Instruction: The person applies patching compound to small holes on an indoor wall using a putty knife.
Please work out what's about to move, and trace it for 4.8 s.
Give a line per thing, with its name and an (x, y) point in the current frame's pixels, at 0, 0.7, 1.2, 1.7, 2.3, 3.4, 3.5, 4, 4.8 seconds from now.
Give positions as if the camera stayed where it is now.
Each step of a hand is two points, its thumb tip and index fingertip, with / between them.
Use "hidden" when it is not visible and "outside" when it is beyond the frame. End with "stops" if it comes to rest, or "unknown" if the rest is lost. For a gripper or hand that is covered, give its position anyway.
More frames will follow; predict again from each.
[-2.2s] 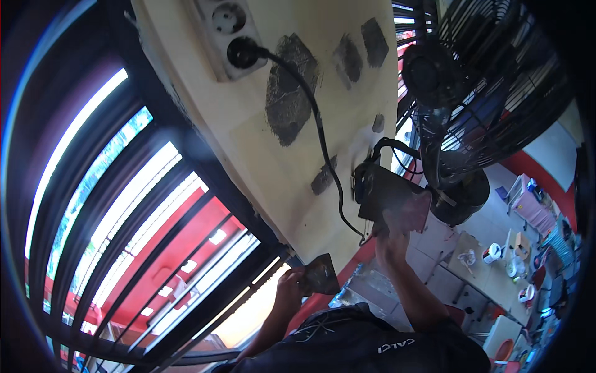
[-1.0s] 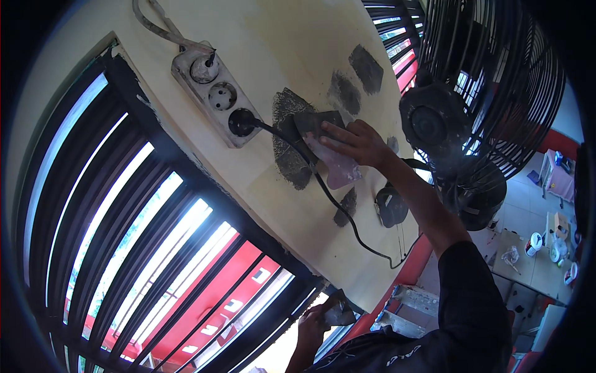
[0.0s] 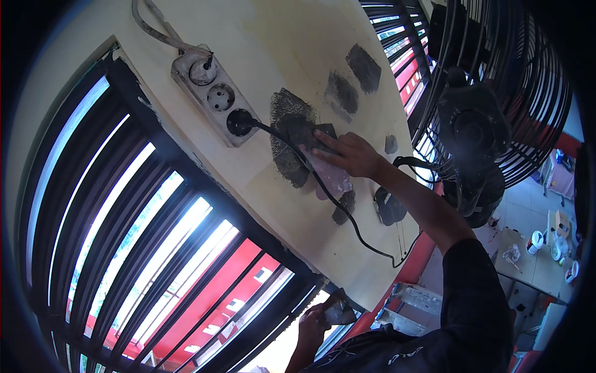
pink rectangular plastic scraper: (324, 161) (313, 141) (301, 165) (303, 185) (296, 166) (392, 123) (400, 118) (397, 142) (418, 283)
dark putty knife with compound: (338, 310) (339, 311) (340, 310) (344, 308) (342, 311) (347, 309) (348, 309) (344, 307) (360, 292)
left hand: (323, 314)/(327, 309) (327, 321)/(327, 318) (325, 314)/(330, 310) (330, 311)/(336, 311) (325, 310)/(332, 305) (330, 311)/(335, 306) (332, 310)/(337, 305) (326, 307)/(332, 302) (339, 284)/(350, 284)
right hand: (335, 158)/(315, 151) (326, 152)/(313, 125) (318, 162)/(301, 143) (323, 181)/(302, 168) (316, 161)/(295, 141) (401, 143)/(395, 125) (408, 138)/(406, 123) (386, 159)/(401, 133) (438, 274)/(425, 239)

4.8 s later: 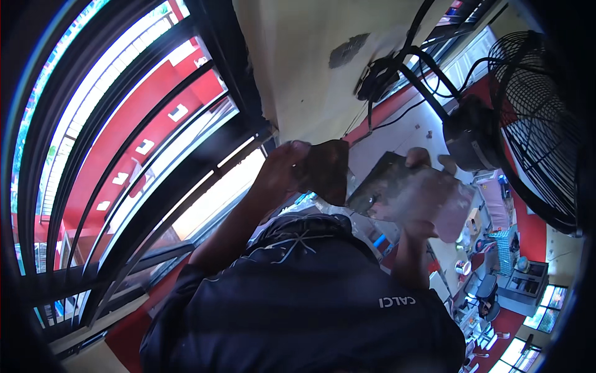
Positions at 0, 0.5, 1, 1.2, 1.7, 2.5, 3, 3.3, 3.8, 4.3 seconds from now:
pink rectangular plastic scraper: (410, 196) (343, 178) (353, 170) (371, 168) (431, 153) outside outside outside outside outside
dark putty knife with compound: (323, 171) (318, 191) (311, 181) (315, 178) (301, 184) (277, 188) (287, 184) (288, 185) (284, 185) (281, 185)
left hand: (301, 150)/(311, 154) (310, 175)/(314, 172) (301, 171)/(305, 167) (303, 176)/(303, 166) (286, 175)/(291, 170) (260, 185)/(265, 180) (271, 179)/(276, 175) (272, 181)/(278, 175) (267, 180)/(273, 176) (267, 187)/(269, 178)
right hand: (441, 202)/(432, 152) (347, 200)/(347, 141) (351, 183)/(357, 133) (389, 169)/(376, 136) (425, 146)/(437, 139) outside outside outside outside outside

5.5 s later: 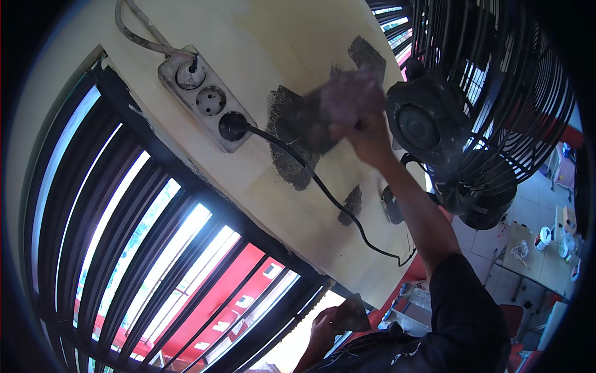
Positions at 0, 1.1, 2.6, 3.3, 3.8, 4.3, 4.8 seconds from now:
pink rectangular plastic scraper: (331, 110) (317, 82) (415, 206) (409, 293) (411, 289) (354, 277) (360, 281)
dark putty knife with compound: (352, 315) (351, 313) (356, 305) (356, 298) (340, 303) (352, 300) (348, 296)
left hand: (334, 312)/(341, 310) (335, 311)/(342, 307) (337, 306)/(344, 302) (343, 303)/(346, 299) (326, 305)/(331, 298) (334, 302)/(345, 295) (333, 298)/(338, 286)
right hand: (328, 127)/(333, 119) (315, 106)/(320, 102) (413, 218)/(420, 202) (420, 291)/(420, 269) (426, 299)/(419, 268) (376, 286)/(365, 278) (371, 292)/(358, 277)

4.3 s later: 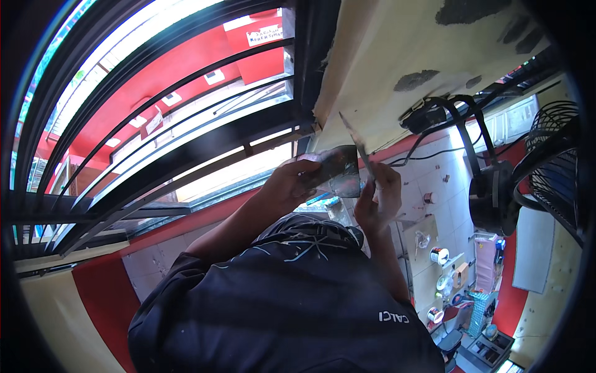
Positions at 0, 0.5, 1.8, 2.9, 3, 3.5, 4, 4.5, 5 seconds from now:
pink rectangular plastic scraper: (359, 149) (359, 158) (418, 199) (443, 180) (443, 172) (499, 68) (494, 13) (512, 18) (508, 21)
dark putty knife with compound: (334, 172) (334, 164) (334, 172) (333, 174) (331, 173) (325, 169) (301, 167) (304, 171) (312, 170)
left hand: (314, 161)/(328, 159) (317, 155)/(327, 142) (316, 163)/(330, 148) (319, 165)/(335, 155) (318, 164)/(331, 153) (308, 161)/(322, 150) (285, 162)/(295, 156) (293, 178)/(295, 165) (293, 163)/(310, 158)
right hand: (373, 178)/(375, 162) (361, 178)/(363, 154) (415, 215)/(434, 192) (447, 190)/(453, 184) (449, 181)/(453, 175) (487, 85)/(516, 96) (486, 19)/(505, 17) unknown

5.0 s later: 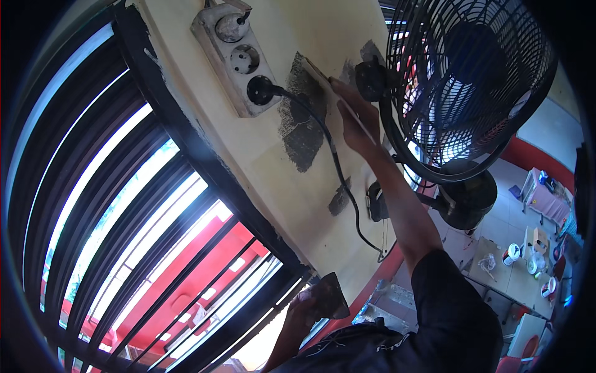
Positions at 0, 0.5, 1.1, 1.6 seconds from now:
pink rectangular plastic scraper: (337, 98) (348, 152) (327, 186) (325, 181)
dark putty knife with compound: (327, 298) (320, 299) (315, 306) (320, 307)
left hand: (310, 301)/(322, 292) (309, 300)/(313, 297) (306, 312)/(305, 307) (311, 315)/(312, 312)
right hand: (339, 104)/(332, 87) (335, 149)/(332, 132) (323, 190)/(315, 170) (326, 179)/(318, 165)

